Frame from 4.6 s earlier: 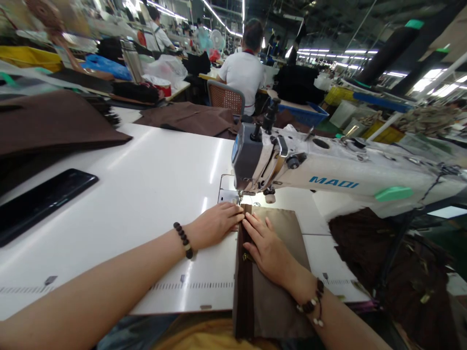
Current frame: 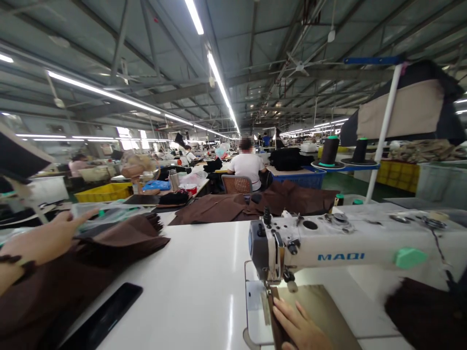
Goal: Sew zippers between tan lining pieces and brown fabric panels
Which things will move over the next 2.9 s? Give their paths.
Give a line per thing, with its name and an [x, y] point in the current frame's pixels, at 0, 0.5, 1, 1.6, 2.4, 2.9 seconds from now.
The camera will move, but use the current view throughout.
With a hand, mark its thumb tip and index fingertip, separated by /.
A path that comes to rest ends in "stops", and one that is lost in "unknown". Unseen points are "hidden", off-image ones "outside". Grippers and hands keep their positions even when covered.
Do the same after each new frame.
tan lining piece with brown zipper: [312, 323] [314, 327] [324, 345] outside outside outside
brown fabric panel with zipper slot: hidden hidden hidden [199, 341] [225, 313] [229, 301]
right hand: [281, 345]/[270, 310] [284, 348]/[270, 310] [286, 343]/[272, 308] [288, 343]/[274, 309] [291, 340]/[275, 308] [297, 347]/[275, 313]

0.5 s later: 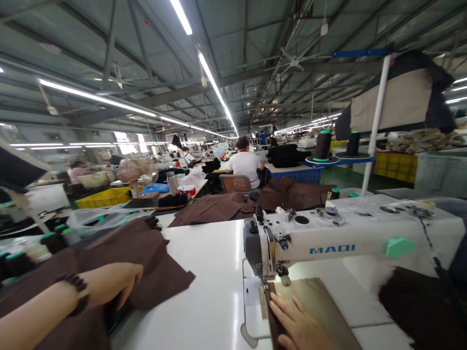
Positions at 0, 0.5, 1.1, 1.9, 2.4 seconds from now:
tan lining piece with brown zipper: [310, 319] [319, 335] outside outside outside
brown fabric panel with zipper slot: hidden hidden [194, 340] [214, 314] [220, 302]
right hand: [281, 340]/[267, 305] [282, 336]/[269, 303] [285, 335]/[271, 304] [287, 332]/[272, 303] [292, 339]/[271, 308]

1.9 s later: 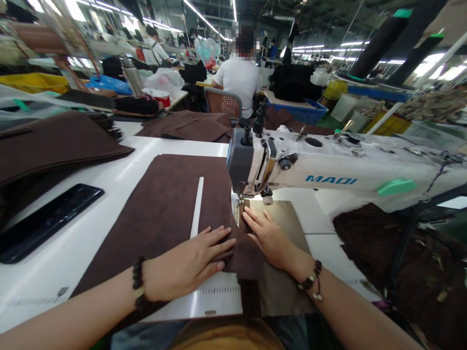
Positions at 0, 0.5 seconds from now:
brown fabric panel with zipper slot: [182, 219] [190, 210]
left hand: [224, 264]/[236, 245] [238, 240]/[248, 225]

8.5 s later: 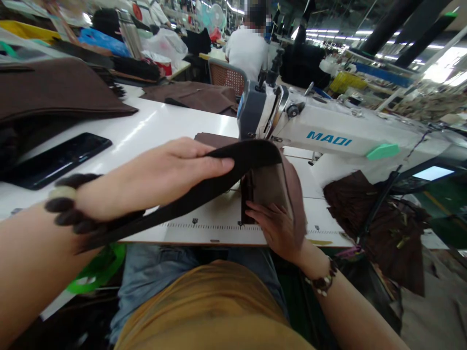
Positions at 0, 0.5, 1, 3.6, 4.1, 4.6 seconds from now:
tan lining piece with brown zipper: [269, 194] [268, 192] [269, 193] hidden [288, 189] [287, 188]
brown fabric panel with zipper slot: hidden [232, 163] [233, 164] [236, 215] stops

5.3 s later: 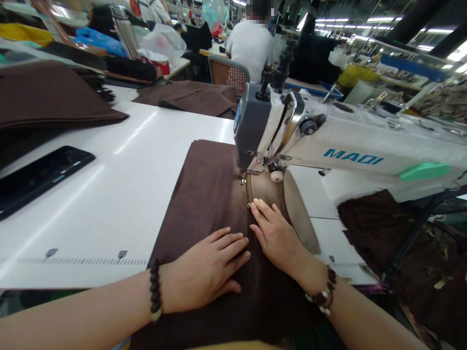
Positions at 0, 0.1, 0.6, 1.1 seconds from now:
tan lining piece with brown zipper: [298, 211] [297, 212] [294, 202] [291, 193]
brown fabric panel with zipper slot: [233, 241] [233, 239] [228, 224] [227, 209]
left hand: [243, 289]/[251, 257] [243, 285]/[250, 254] [242, 257]/[249, 233] [241, 231]/[248, 215]
right hand: [254, 223]/[249, 205] [254, 222]/[249, 204] [252, 206]/[248, 191] [250, 192]/[247, 180]

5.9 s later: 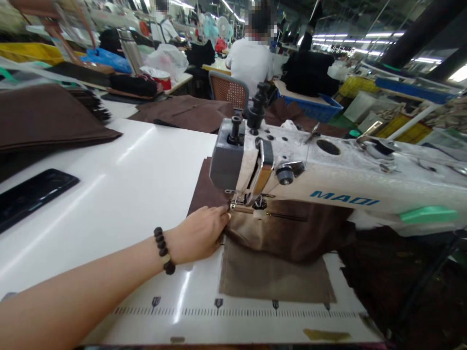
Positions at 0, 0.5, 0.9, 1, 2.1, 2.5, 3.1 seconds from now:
tan lining piece with brown zipper: [276, 272] [278, 273] [276, 281] [276, 281] [271, 284] hidden hidden
brown fabric panel with zipper slot: [274, 222] [273, 223] [279, 219] [280, 218] [279, 218] [285, 221] [282, 240]
left hand: [220, 232]/[228, 225] [228, 229]/[232, 226] [217, 211]/[230, 213] [222, 205]/[230, 212] [228, 216]/[232, 215] [237, 218]/[233, 221] [231, 233]/[226, 237]

